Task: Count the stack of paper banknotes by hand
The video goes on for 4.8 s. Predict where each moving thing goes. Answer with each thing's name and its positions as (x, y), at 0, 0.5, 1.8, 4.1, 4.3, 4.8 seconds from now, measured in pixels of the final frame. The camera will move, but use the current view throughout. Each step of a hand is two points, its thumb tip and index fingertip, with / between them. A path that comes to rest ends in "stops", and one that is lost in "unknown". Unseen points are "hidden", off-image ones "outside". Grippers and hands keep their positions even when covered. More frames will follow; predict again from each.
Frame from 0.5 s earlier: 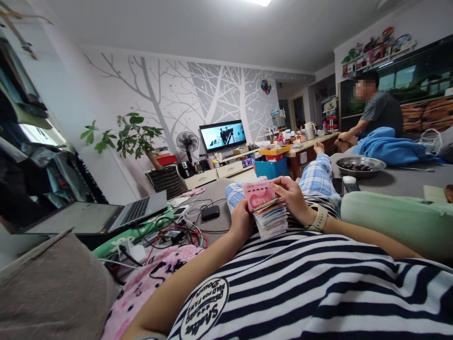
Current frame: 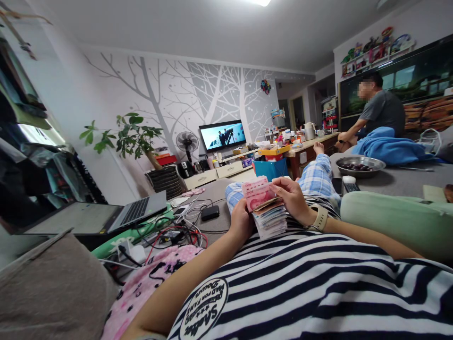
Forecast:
left hand: (253, 199)/(252, 199) (252, 196)/(253, 195) (251, 199)/(256, 196) (257, 206)/(258, 206) (257, 208)/(257, 208) (252, 208)/(255, 207)

